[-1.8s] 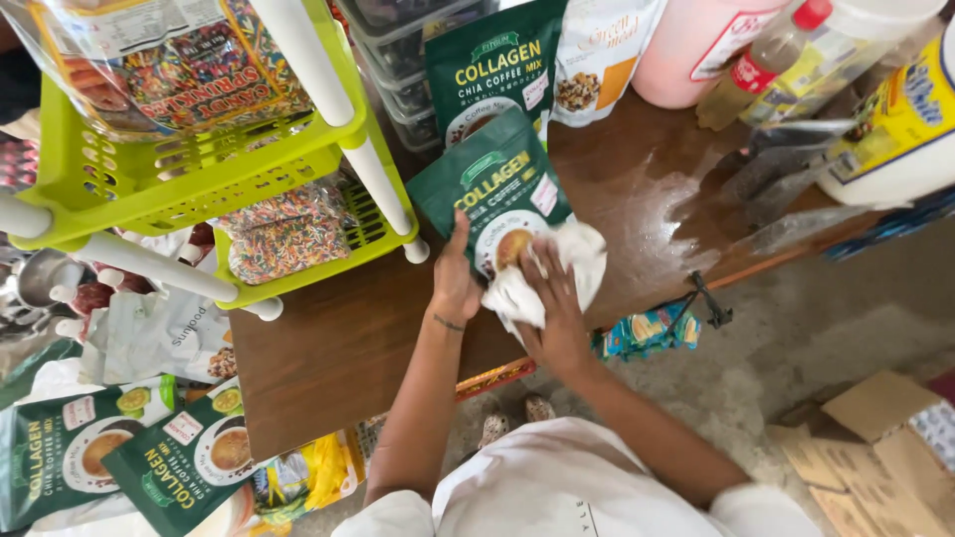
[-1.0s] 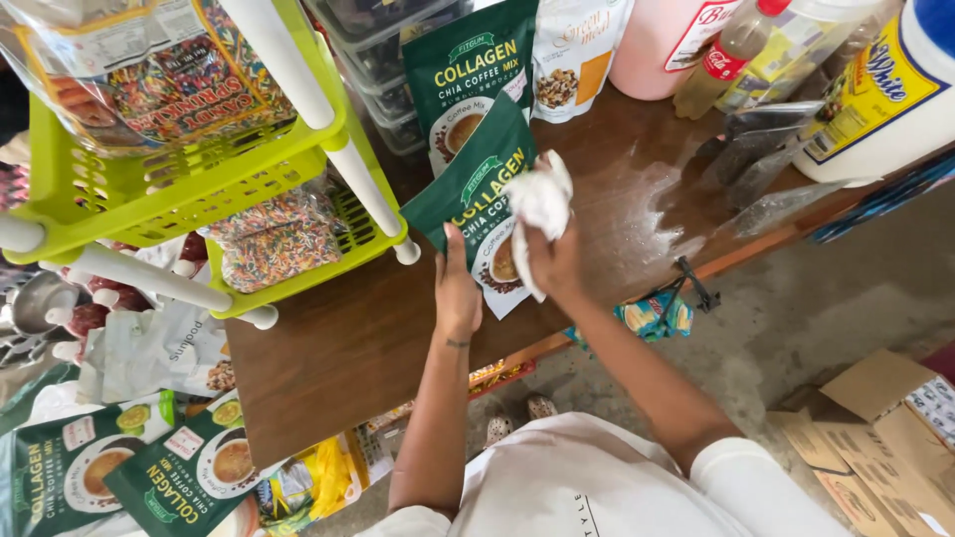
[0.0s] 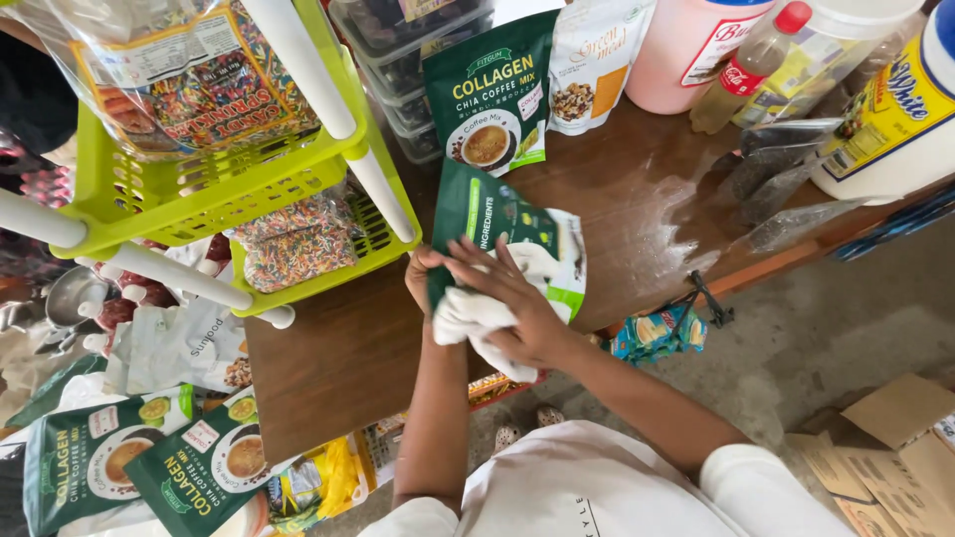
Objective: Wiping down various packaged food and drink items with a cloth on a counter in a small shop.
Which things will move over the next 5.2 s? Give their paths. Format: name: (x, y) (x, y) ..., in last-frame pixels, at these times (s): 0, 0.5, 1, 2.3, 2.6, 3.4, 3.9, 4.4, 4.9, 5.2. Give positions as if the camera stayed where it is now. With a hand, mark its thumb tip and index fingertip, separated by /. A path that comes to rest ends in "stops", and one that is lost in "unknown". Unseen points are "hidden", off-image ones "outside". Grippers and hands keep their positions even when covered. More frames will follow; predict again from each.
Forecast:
white cloth: (485, 316) (463, 289) (494, 238) (591, 214) (546, 260) (582, 258) (501, 308) (591, 175) (773, 137) (507, 280)
green collagen coffee pouch: (507, 246) (514, 248) (510, 275) (574, 296) (574, 288) (557, 292) (571, 271) (557, 281) (545, 223) (550, 266)
left hand: (431, 263)/(436, 246) (439, 257)/(460, 224) (434, 273)/(444, 233) (526, 328)/(523, 347) (527, 331)/(519, 350) (519, 337)/(516, 340) (520, 332)/(518, 322) (526, 355)/(497, 320) (487, 259)/(498, 262) (512, 320)/(504, 327)
right hand: (479, 323)/(454, 262) (443, 316)/(434, 268) (484, 233)/(479, 190) (567, 249)/(571, 224) (543, 298)/(539, 248) (572, 294)/(595, 249) (522, 323)/(512, 291) (595, 194)/(605, 191) (667, 185)/(690, 157) (526, 309)/(516, 276)

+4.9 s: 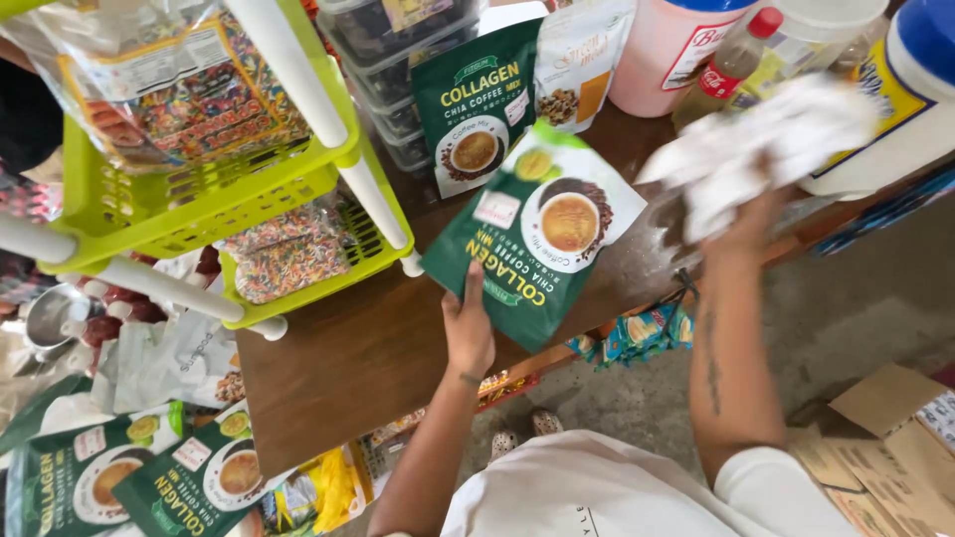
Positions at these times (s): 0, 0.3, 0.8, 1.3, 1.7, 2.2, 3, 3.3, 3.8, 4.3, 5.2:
white cloth: (754, 146) (498, 292) (587, 174) (544, 193) (586, 154) (418, 399) (560, 353) (560, 350) (575, 349) (515, 266) (582, 279)
green collagen coffee pouch: (534, 234) (540, 277) (533, 286) (523, 287) (390, 397) (429, 287) (577, 93) (587, 85) (571, 104) stops
green collagen coffee pouch: (197, 477) (197, 477) (197, 477) (197, 477) (197, 477) (197, 477) (197, 477) (197, 477) (197, 477) (197, 477) outside
left hand: (477, 272)/(488, 274) (504, 331)/(496, 339) (505, 327)/(491, 354) (503, 333)/(490, 363) (359, 424)/(329, 451) (381, 262)/(355, 267) (603, 38)/(618, 27) (617, 28)/(628, 11) (567, 237)/(593, 200) (169, 510)/outside outside
right hand: (653, 194)/(674, 166) (518, 319)/(507, 287) (586, 209)/(603, 185) (543, 228)/(561, 196) (577, 184)/(596, 168) (449, 415)/(424, 379) (560, 373)/(548, 338) (558, 371)/(546, 337) (597, 349)/(595, 319) (518, 290)/(521, 256) (593, 298)/(587, 271)

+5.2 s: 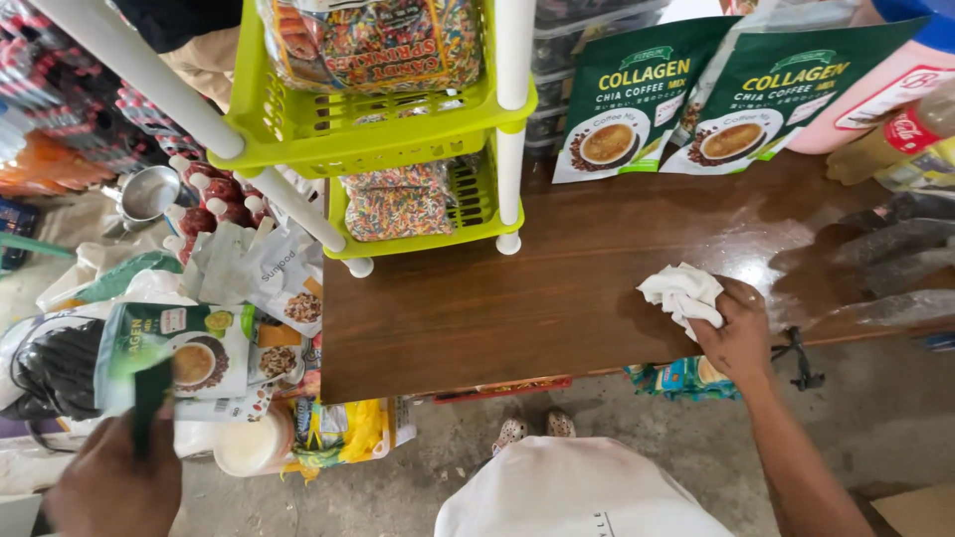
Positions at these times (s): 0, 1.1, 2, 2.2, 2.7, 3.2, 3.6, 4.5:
white cloth: (683, 294) (657, 227) (547, 364) (644, 244) (652, 258) (606, 361) (576, 375) (625, 329)
green collagen coffee pouch: (152, 400) (615, 292) (649, 311) (635, 328) (618, 318) (634, 278) (634, 293) (621, 300)
left hand: (174, 407)/(154, 419) (574, 303)/(555, 325) (576, 373)/(581, 390) (580, 362)/(582, 396) (570, 363)/(572, 395) (592, 388)/(593, 384) (589, 400)/(593, 385) (580, 382)/(582, 396)
right hand: (688, 316)/(692, 287) (666, 256)/(676, 230) (582, 349)/(574, 318) (658, 279)/(665, 253) (660, 298)/(670, 278) (623, 371)/(638, 329) (598, 384)/(591, 355) (665, 311)/(665, 279)

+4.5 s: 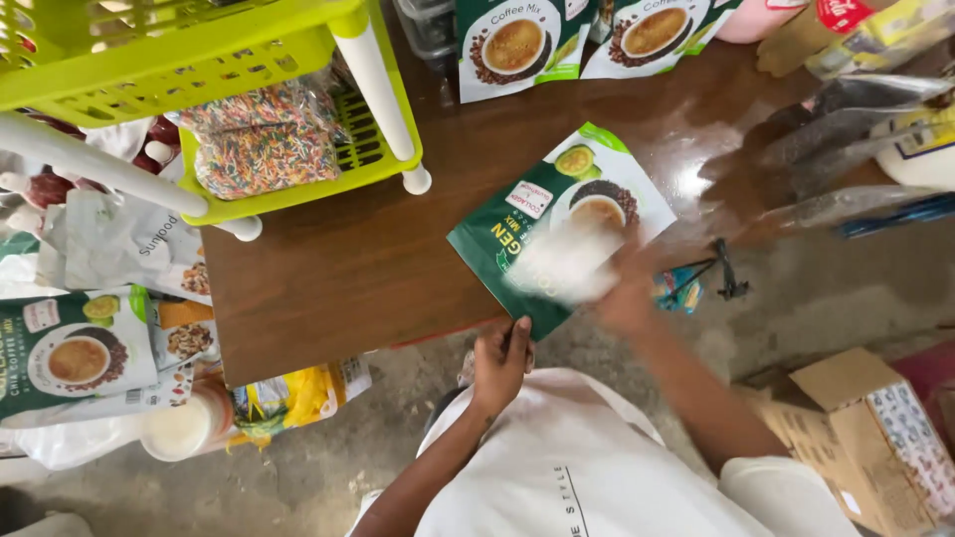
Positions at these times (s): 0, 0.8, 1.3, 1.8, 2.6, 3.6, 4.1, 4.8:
white cloth: (564, 261) (447, 274) (457, 312) (430, 305) (614, 207) (587, 231) (614, 175) (523, 276)
green collagen coffee pouch: (561, 227) (559, 224) (557, 225) (568, 253) (554, 251) (560, 218) (559, 215) (561, 209)
left hand: (524, 322)/(527, 335) (515, 335)/(514, 349) (497, 331)/(505, 336) (512, 328)/(512, 345) (515, 312)/(502, 331) (546, 330)/(548, 342) (547, 315)/(555, 333) (539, 323)/(547, 333)
right hand: (604, 235)/(602, 201) (486, 286)/(471, 264) (492, 315)/(468, 280) (467, 302)/(442, 269) (614, 238)/(628, 205) (590, 266)/(607, 216) (632, 207)/(635, 174) (586, 237)/(595, 205)

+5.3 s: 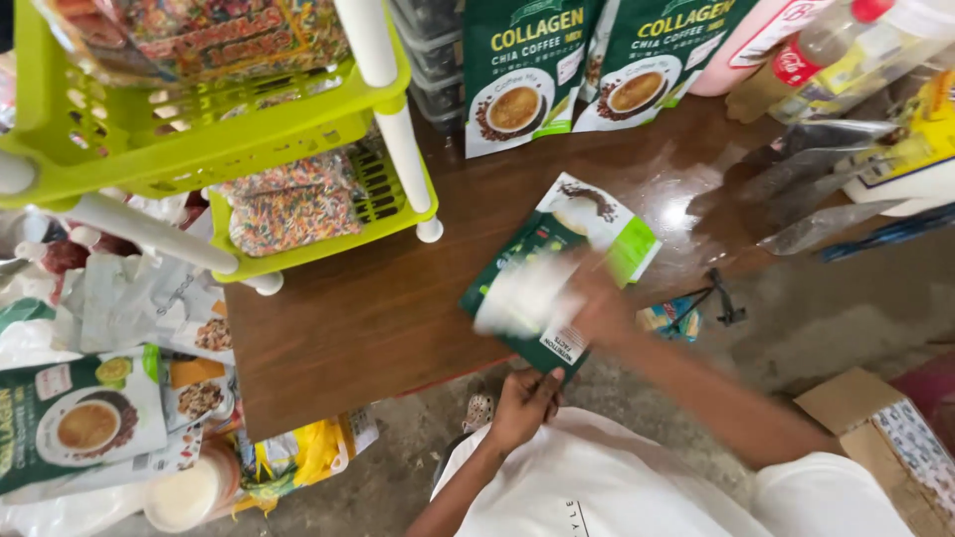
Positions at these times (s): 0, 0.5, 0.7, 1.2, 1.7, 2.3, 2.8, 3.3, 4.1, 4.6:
white cloth: (527, 297) (603, 189) (580, 191) (567, 220) (592, 221) (675, 210) (534, 260) (524, 299) (502, 309) (495, 294)
green collagen coffee pouch: (560, 272) (577, 294) (581, 305) (577, 317) (570, 310) (541, 270) (538, 104) (529, 111) (498, 153) (498, 153)
left hand: (558, 375)/(561, 393) (549, 360)/(553, 373) (535, 353)/(546, 375) (532, 358)/(547, 372) (533, 373)/(539, 389) (519, 303)/(544, 284) (574, 58)/(581, 50) (552, 68)/(580, 4) (123, 397)/(99, 392) (161, 324)/(156, 339)
right hand: (563, 304)/(561, 271) (616, 213)/(623, 193) (594, 219)/(599, 198) (588, 243)/(589, 218) (608, 251)/(613, 228) (673, 245)/(689, 212) (549, 282)/(541, 248) (539, 326)/(529, 289) (512, 322)/(510, 298) (504, 302)/(505, 286)

